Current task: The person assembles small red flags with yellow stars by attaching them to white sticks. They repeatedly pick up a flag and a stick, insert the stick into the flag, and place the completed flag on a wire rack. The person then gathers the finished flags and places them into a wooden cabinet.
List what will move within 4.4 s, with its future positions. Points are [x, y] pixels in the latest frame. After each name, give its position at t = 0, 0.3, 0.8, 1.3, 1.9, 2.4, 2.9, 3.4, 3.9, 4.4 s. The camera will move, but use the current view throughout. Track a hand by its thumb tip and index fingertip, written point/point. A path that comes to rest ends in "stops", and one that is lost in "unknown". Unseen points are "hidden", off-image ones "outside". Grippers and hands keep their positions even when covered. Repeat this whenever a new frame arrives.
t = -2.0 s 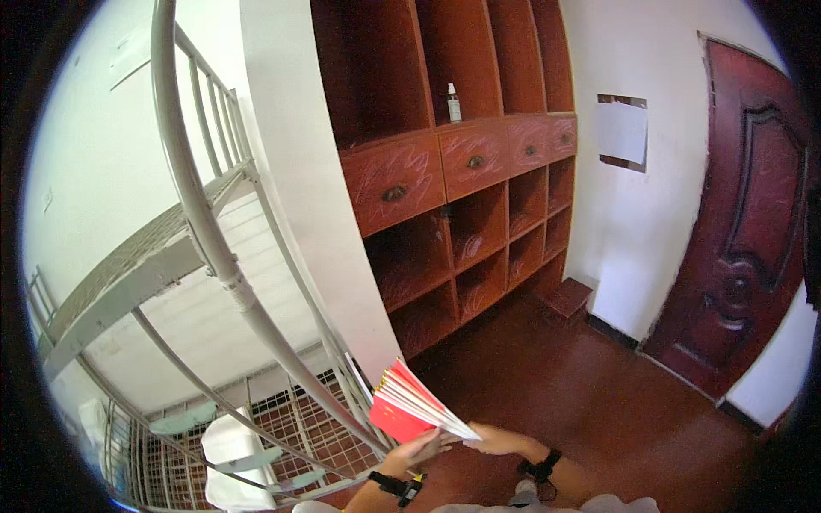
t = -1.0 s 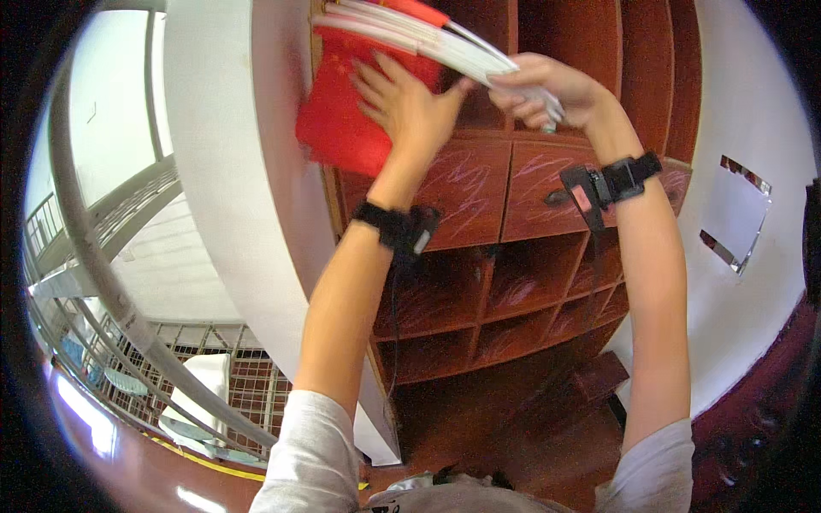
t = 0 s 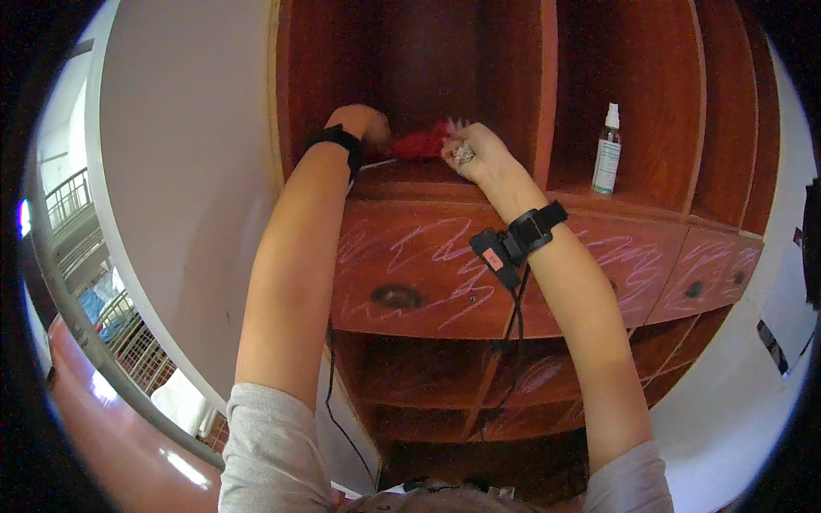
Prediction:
bunch of small red flags on white sticks: [426, 141] [426, 154] [412, 176] hidden hidden hidden hidden hidden hidden hidden
left hand: [385, 142]/[380, 132] [418, 136]/[397, 107] [398, 196]/[378, 118] outside/[301, 485] unknown
right hand: [456, 131]/[454, 124] [469, 123]/[463, 131] [492, 113]/[499, 118] outside outside unknown

